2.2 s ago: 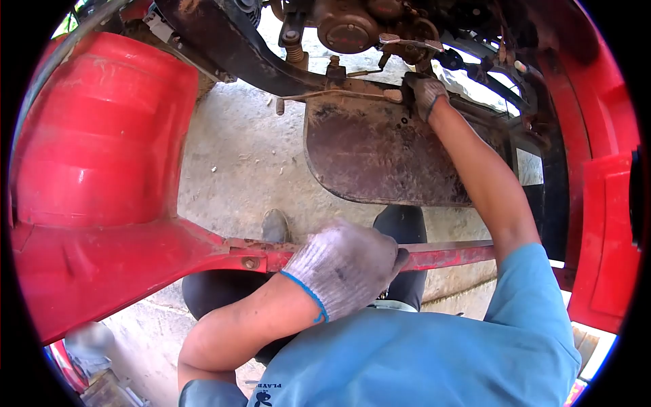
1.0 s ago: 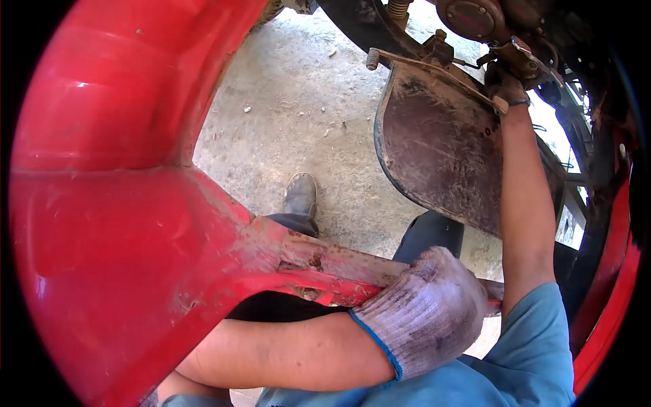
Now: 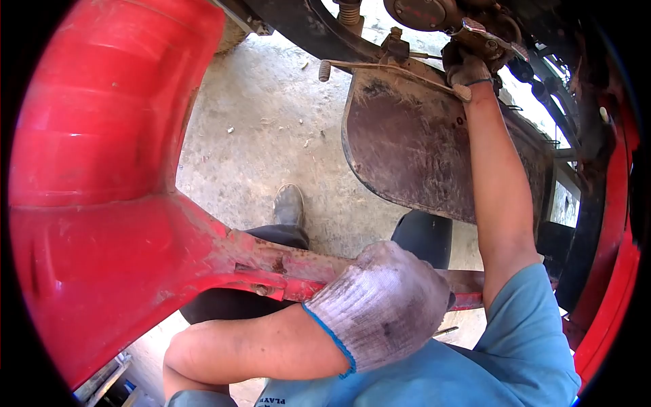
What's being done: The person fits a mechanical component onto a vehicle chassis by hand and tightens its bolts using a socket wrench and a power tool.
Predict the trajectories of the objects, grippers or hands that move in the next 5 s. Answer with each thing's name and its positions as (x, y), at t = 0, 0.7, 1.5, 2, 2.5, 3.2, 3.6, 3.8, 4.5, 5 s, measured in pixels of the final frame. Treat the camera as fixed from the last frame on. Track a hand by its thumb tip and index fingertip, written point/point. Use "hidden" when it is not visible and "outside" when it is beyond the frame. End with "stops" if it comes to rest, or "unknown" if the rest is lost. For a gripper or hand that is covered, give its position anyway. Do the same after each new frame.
left hand: (413, 308)/(405, 297) (408, 309)/(401, 299) (428, 272)/(416, 256) (437, 262)/(419, 241) (428, 280)/(416, 263) (431, 257)/(413, 241) (426, 280)/(412, 266) (430, 276)/(415, 266) (422, 278)/(412, 264) (423, 280)/(414, 266)
right hand: (460, 42)/(460, 36) (457, 43)/(461, 36) (456, 53)/(455, 49) (447, 49)/(447, 44) (445, 48)/(445, 41) (441, 49)/(443, 41) (442, 48)/(445, 39) (442, 48)/(445, 38) (435, 45)/(440, 32) (437, 44)/(443, 31)

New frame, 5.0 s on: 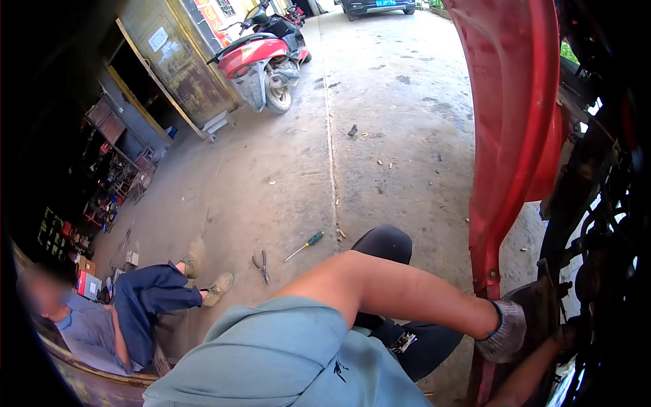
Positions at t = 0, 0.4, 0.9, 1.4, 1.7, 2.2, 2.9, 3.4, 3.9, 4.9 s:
left hand: (494, 352)/(492, 347) (494, 352)/(492, 347) (506, 355)/(496, 344) (508, 357)/(496, 344) (508, 357)/(496, 345) (508, 358)/(498, 346) (508, 358)/(496, 346) (505, 356)/(497, 347) (506, 358)/(495, 345) (490, 353)/(489, 351)

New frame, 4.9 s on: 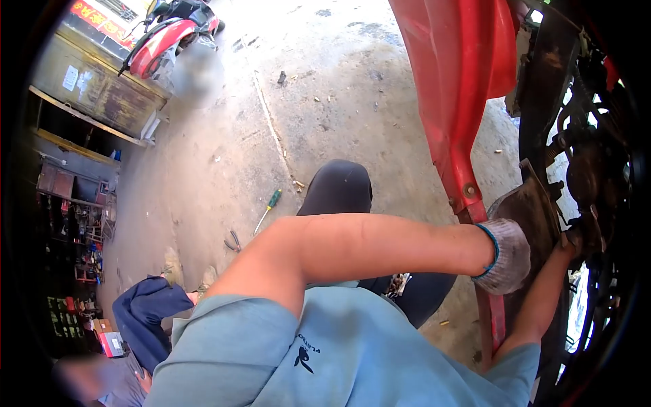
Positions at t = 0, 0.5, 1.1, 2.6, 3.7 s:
left hand: (499, 283)/(496, 279) (500, 282)/(497, 278) (499, 282)/(497, 278) (499, 282)/(496, 276) (518, 285)/(502, 272)

